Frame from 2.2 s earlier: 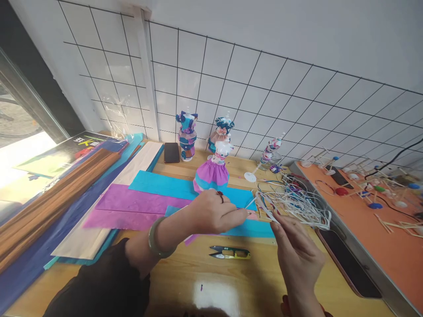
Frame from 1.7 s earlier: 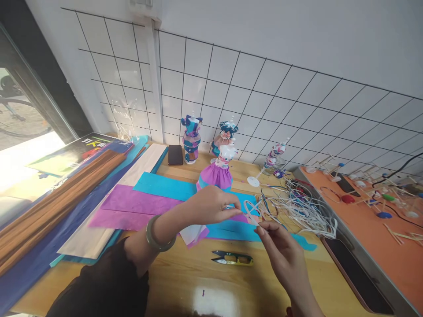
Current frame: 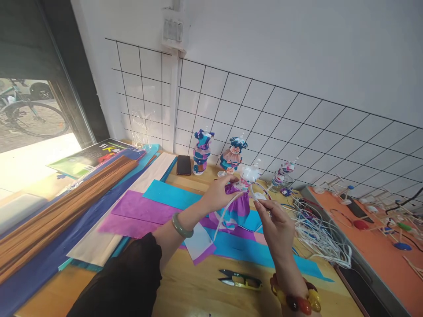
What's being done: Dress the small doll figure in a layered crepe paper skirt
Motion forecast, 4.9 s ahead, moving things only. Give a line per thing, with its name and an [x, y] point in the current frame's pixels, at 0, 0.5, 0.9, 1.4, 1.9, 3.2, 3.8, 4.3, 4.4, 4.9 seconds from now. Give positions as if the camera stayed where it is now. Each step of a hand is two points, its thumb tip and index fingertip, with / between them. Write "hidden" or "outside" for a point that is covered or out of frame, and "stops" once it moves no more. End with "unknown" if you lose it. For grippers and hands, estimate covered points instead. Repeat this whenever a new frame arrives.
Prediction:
doll figure in purple and blue skirt: [238, 202] [243, 206] [245, 209] [244, 211] [243, 212] [240, 213] [240, 213] [248, 214] [248, 214] [244, 214]
white ribbon: [247, 194] [244, 194] [245, 197] [243, 196] [234, 194] [227, 194] [229, 191] [241, 218] [240, 219] [247, 203]
left hand: [245, 193]/[241, 183] [249, 197]/[245, 184] [250, 201]/[249, 189] [252, 198]/[249, 192] [246, 190]/[250, 194] [242, 186]/[243, 195] [240, 184]/[242, 188] [253, 212]/[251, 209] [255, 213]/[253, 209] [251, 201]/[245, 193]
right hand: [257, 205]/[255, 204] [257, 196]/[258, 199] [257, 195]/[257, 199] [254, 197]/[252, 195] [254, 199]/[251, 197] [251, 200]/[249, 198] [252, 199]/[249, 197] stops

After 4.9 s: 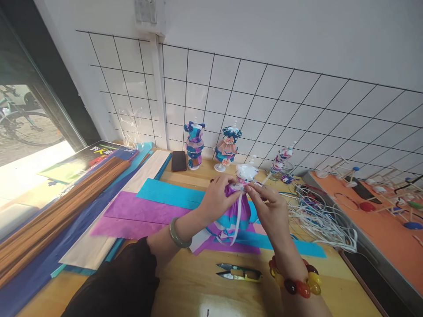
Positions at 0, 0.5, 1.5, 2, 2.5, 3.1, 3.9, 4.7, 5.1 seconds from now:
doll figure in purple and blue skirt: [237, 207] [236, 209] [235, 214] [235, 214] [236, 218] [243, 207] [238, 204] [237, 210] [237, 210]
white ribbon: [241, 195] [236, 196] [218, 186] [218, 189] [214, 189] [234, 195] [220, 194] stops
left hand: [244, 193]/[238, 185] [246, 193]/[237, 183] [241, 195]/[236, 183] [238, 195]/[235, 183] [241, 197]/[239, 187] [244, 203]/[251, 187] [246, 198]/[246, 186] [242, 198]/[247, 190] [241, 200]/[248, 191]
right hand: [248, 190]/[245, 186] [251, 191]/[247, 190] [251, 194]/[249, 191] [250, 194]/[247, 193] [250, 196]/[256, 208] [248, 192]/[244, 184] [244, 192]/[244, 180] [251, 195]/[245, 195] [249, 197]/[247, 196]

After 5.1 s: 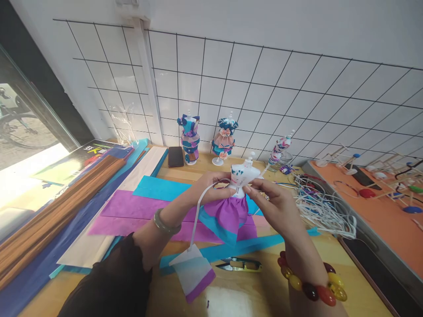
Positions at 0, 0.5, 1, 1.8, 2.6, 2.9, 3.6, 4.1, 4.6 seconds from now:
doll figure in purple and blue skirt: [233, 203] [236, 200] [241, 195] [236, 197] [233, 200] [232, 210] [231, 200] [229, 193] [231, 203]
white ribbon: [214, 185] [213, 184] [230, 193] [225, 190] [218, 185] [218, 184] [219, 188] [217, 184] [214, 181]
left hand: [237, 193]/[244, 184] [236, 185]/[238, 180] [243, 188]/[243, 192] [245, 189]/[235, 181] [239, 194]/[232, 181] [236, 194]/[232, 184] [239, 193]/[231, 178] [239, 188]/[231, 175] [239, 189]/[237, 178]
right hand: [245, 189]/[243, 189] [246, 186]/[254, 197] [247, 182]/[252, 192] [244, 185]/[244, 190] [249, 188]/[245, 187] [249, 188]/[241, 188] [244, 189]/[238, 183] [248, 186]/[247, 183] [246, 185]/[242, 180]

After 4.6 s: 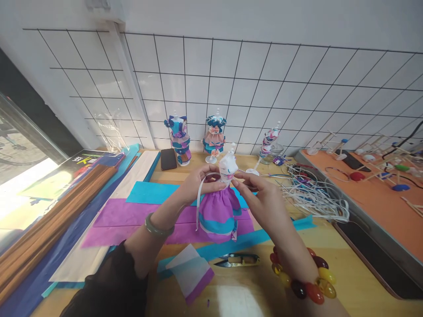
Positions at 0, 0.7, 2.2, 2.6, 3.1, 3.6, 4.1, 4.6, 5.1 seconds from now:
doll figure in purple and blue skirt: [221, 201] [225, 203] [228, 196] [216, 181] [204, 176] [189, 185] [187, 186] stops
white ribbon: [204, 180] [200, 182] [244, 174] [239, 199] [231, 207] [212, 204] [218, 206] stops
black and yellow thread snips: [238, 260] [238, 260] [238, 260] [238, 260] [238, 260] [238, 260] [228, 262] [239, 216] [218, 187]
left hand: [228, 186]/[226, 175] [224, 182]/[230, 175] [231, 183]/[233, 169] [222, 177]/[226, 164] [209, 176]/[217, 165] [205, 184]/[210, 182] [206, 183]/[207, 182] stops
right hand: [235, 181]/[231, 176] [233, 183]/[226, 178] [234, 185]/[229, 177] [236, 186]/[234, 170] [226, 193]/[219, 182] [215, 210]/[209, 203] [239, 265]/[229, 266] [241, 215]/[233, 212] [217, 192]/[217, 193]

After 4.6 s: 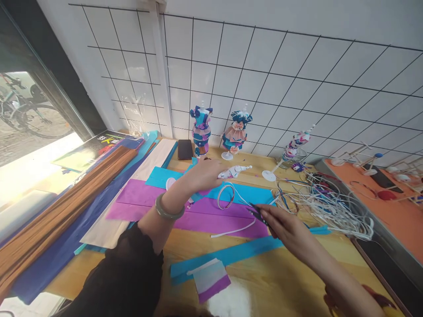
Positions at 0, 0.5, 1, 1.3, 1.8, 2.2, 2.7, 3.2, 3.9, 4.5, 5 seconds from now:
doll figure in purple and blue skirt: [207, 178] [205, 176] [207, 176] [206, 175] [206, 175] [208, 172] [207, 170] stops
white ribbon: [237, 203] [237, 203] [237, 203] [237, 203] [237, 203] [237, 203] [234, 199] [254, 173] [264, 130] [245, 169] [249, 170]
black and yellow thread snips: [258, 215] [239, 183] [232, 181] [231, 180] [231, 182] [234, 180] [236, 185] [265, 155] [284, 117] [243, 173] [248, 179]
left hand: [226, 178]/[228, 176] [225, 177]/[226, 176] [222, 176]/[227, 176] [222, 176]/[227, 175] [220, 175]/[227, 175] [222, 171]/[230, 167] [220, 166]/[226, 164] [219, 164]/[225, 161] [216, 161]/[222, 157] stops
right hand: [262, 214]/[251, 210] [239, 187]/[236, 189] [232, 185]/[237, 189] [233, 184]/[236, 189] [233, 187]/[237, 191] [235, 184]/[236, 182] [233, 190]/[235, 193] [259, 159]/[262, 165] [276, 122]/[276, 123] [246, 175]/[247, 174] [233, 210]/[228, 199]

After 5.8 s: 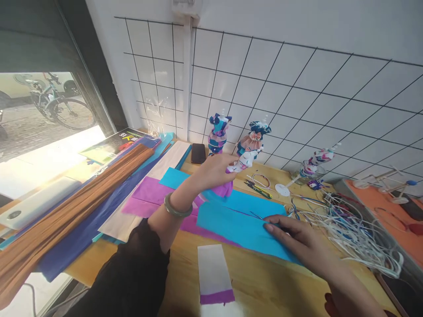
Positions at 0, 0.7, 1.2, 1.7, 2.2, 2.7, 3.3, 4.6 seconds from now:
doll figure in purple and blue skirt: [226, 177] [245, 189] [251, 184] [246, 192] [249, 196] [253, 201] [246, 190] [246, 191]
narrow blue crepe paper strip: [254, 233] [271, 239] [268, 211] [277, 207] [278, 208] [276, 218] [275, 228] [278, 234]
left hand: [238, 172]/[244, 167] [255, 182]/[254, 177] [255, 183]/[258, 174] [242, 156]/[252, 168] [256, 186]/[258, 173] [266, 189]/[266, 180] [260, 173]/[256, 177] [264, 193]/[263, 176]
right hand: [265, 228]/[263, 233] [284, 228]/[289, 231] [281, 206]/[277, 211] [288, 203]/[283, 209] [281, 205]/[279, 204] [264, 199]/[261, 198] [265, 209]/[259, 214] [260, 207]/[255, 214]

